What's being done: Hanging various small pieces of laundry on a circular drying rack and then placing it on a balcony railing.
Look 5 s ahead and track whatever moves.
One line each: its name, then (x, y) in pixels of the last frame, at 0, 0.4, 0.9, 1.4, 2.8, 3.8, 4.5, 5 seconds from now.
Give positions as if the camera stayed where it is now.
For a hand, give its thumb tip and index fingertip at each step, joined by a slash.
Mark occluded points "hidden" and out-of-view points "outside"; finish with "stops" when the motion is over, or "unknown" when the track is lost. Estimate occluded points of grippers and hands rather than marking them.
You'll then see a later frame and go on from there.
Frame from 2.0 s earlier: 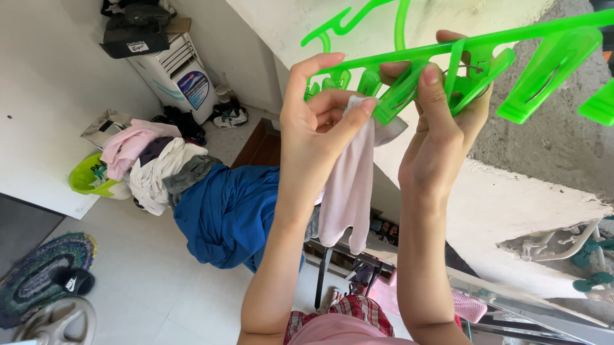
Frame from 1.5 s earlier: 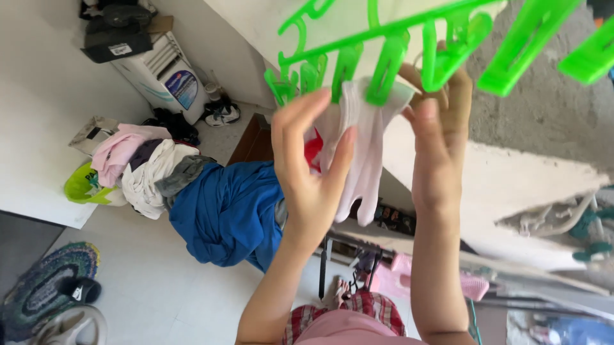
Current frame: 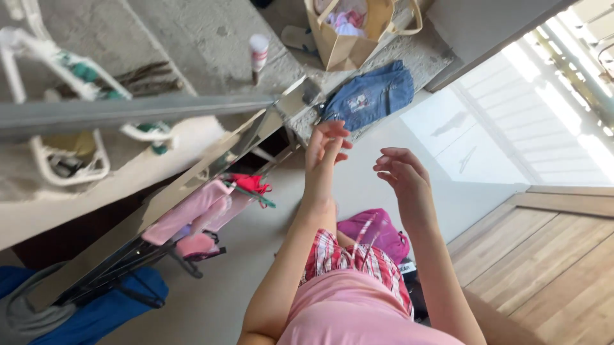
small white tank top with green label: hidden hidden hidden hidden (358, 2) outside (402, 173) outside
white cloth with pink trim: (345, 22) (345, 22) (345, 22) outside (330, 0) (339, 12) stops
beige tote bag: (350, 31) (350, 31) (350, 31) (347, 10) (347, 22) (339, 21) stops
left hand: (339, 139)/(341, 126) (342, 59)/(344, 51) (327, 8)/outside (313, 18)/(301, 8) (322, 7)/outside outside (380, 210)/(372, 214) outside
right hand: (397, 162)/(386, 152) (418, 44)/(407, 41) (349, 34)/(348, 5) outside (371, 10)/(373, 9) outside (432, 142)/(393, 148) (341, 292)/(328, 295)

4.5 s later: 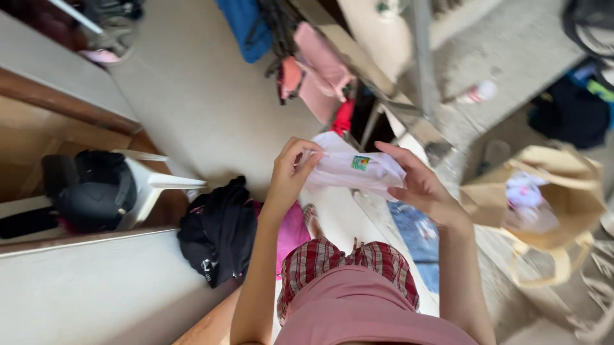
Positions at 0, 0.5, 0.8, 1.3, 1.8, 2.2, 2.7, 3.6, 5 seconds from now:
small white tank top with green label: (353, 167) (203, 124) (182, 96) outside outside outside outside outside outside
left hand: (320, 153)/(317, 148) (152, 134)/(144, 114) (132, 102)/(111, 72) (106, 7)/outside outside outside outside outside outside
right hand: (382, 184)/(377, 148) (253, 120)/(252, 107) (238, 68)/(240, 70) outside outside outside outside outside outside

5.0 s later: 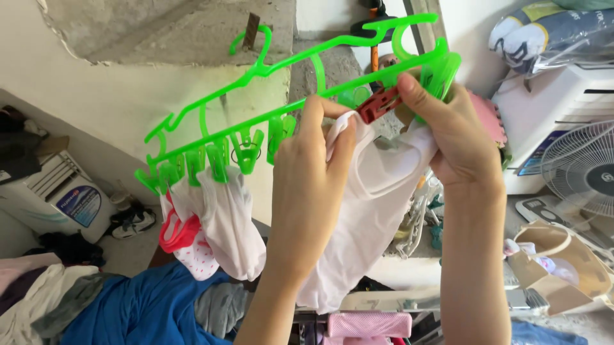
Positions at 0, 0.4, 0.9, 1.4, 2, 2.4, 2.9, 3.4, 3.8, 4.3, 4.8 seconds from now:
green plastic clip hanger: (273, 113) (284, 109) (287, 109) (294, 107) (294, 107) (289, 109) (288, 110) (284, 112) (264, 118) stops
small white tank top with green label: (369, 206) (371, 182) (374, 184) (428, 205) (436, 205) (424, 200) (404, 203) (391, 203) (385, 207) (390, 221) (365, 226)
left hand: (353, 117)/(345, 120) (350, 112)/(346, 113) (377, 105)/(374, 107) (445, 155)/(427, 128) (452, 157)/(444, 147) (423, 150)/(432, 129) (415, 130)/(409, 84) (411, 120)/(380, 78) (369, 201)/(347, 176) (342, 238)/(343, 239) (326, 293)/(315, 282)
right hand: (408, 80)/(399, 80) (400, 88)/(395, 85) (404, 88)/(399, 81) (442, 152)/(438, 114) (474, 125)/(488, 107) (456, 47)/(406, 81) (457, 64)/(411, 70) (446, 89)/(411, 94) (407, 182)/(391, 174) (446, 219)/(441, 228) (391, 276)/(385, 268)

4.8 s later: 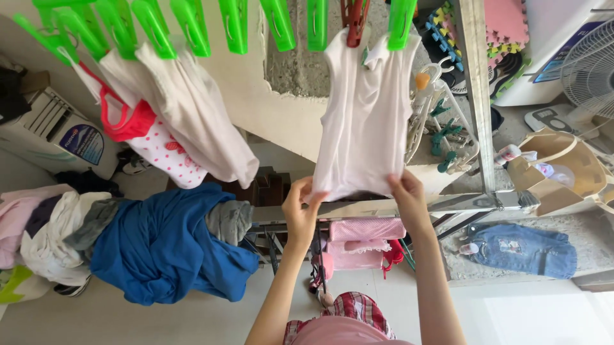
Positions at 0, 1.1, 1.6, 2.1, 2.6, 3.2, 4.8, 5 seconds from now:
small white tank top with green label: (365, 125) (359, 149) (359, 149) hidden hidden hidden hidden hidden
white cloth with pink trim: (544, 171) (544, 171) (544, 171) (544, 171) (548, 160) (514, 172) (540, 165) (523, 174)
beige tote bag: (556, 174) (556, 174) (556, 174) (556, 174) (552, 161) (546, 168) (552, 167) (557, 164)
left hand: (326, 191)/(315, 182) (336, 239)/(321, 234) (590, 229)/(585, 225) outside (571, 165)/(571, 154) (523, 157)/(513, 157) (548, 174)/(531, 157) (540, 166)/(519, 160)
right hand: (390, 176)/(385, 170) (451, 221)/(463, 206) outside outside (594, 180)/(591, 176) (572, 157)/(576, 146) (591, 154)/(587, 143) (579, 161)/(577, 145)

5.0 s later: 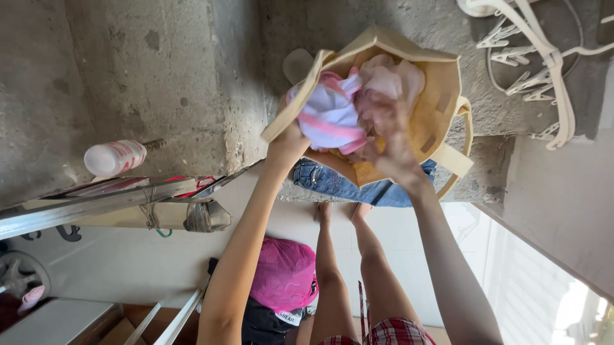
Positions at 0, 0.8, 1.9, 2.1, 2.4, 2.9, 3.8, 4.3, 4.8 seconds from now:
white cloth with pink trim: (328, 113) (309, 95) (308, 78) (299, 91) (252, 104) (260, 142) (300, 224) (278, 292) outside
beige tote bag: (379, 107) (375, 101) (380, 104) (380, 99) (384, 99) (389, 100) (392, 89) stops
left hand: (322, 121)/(302, 98) (294, 103)/(283, 92) (279, 108)/(292, 87) (280, 131)/(281, 97) (255, 158)/(240, 115) (217, 188)/(224, 146) (212, 278)/(244, 219) (240, 335)/(254, 289) outside
right hand: (363, 138)/(363, 105) (441, 68)/(433, 60) (420, 82)/(414, 60) (421, 83)/(419, 66) (445, 70)/(436, 63) (444, 111)/(449, 78) (375, 188)/(366, 151) (329, 344)/(281, 307) outside

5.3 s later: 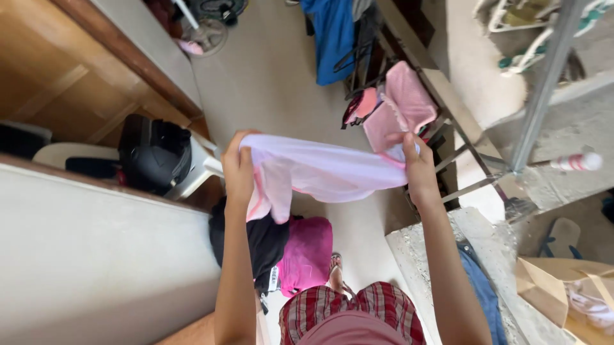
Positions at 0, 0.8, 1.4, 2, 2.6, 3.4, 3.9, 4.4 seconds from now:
white cloth with pink trim: (321, 172) (298, 169) (315, 124) (303, 49) outside outside outside outside
left hand: (248, 150)/(261, 138) (241, 157)/(245, 133) (232, 83)/(237, 98) (258, 35)/(243, 7) outside outside outside outside
right hand: (411, 136)/(395, 140) (344, 122)/(349, 124) (374, 78)/(387, 60) (337, 32)/(337, 27) (352, 25)/(358, 21) outside outside outside

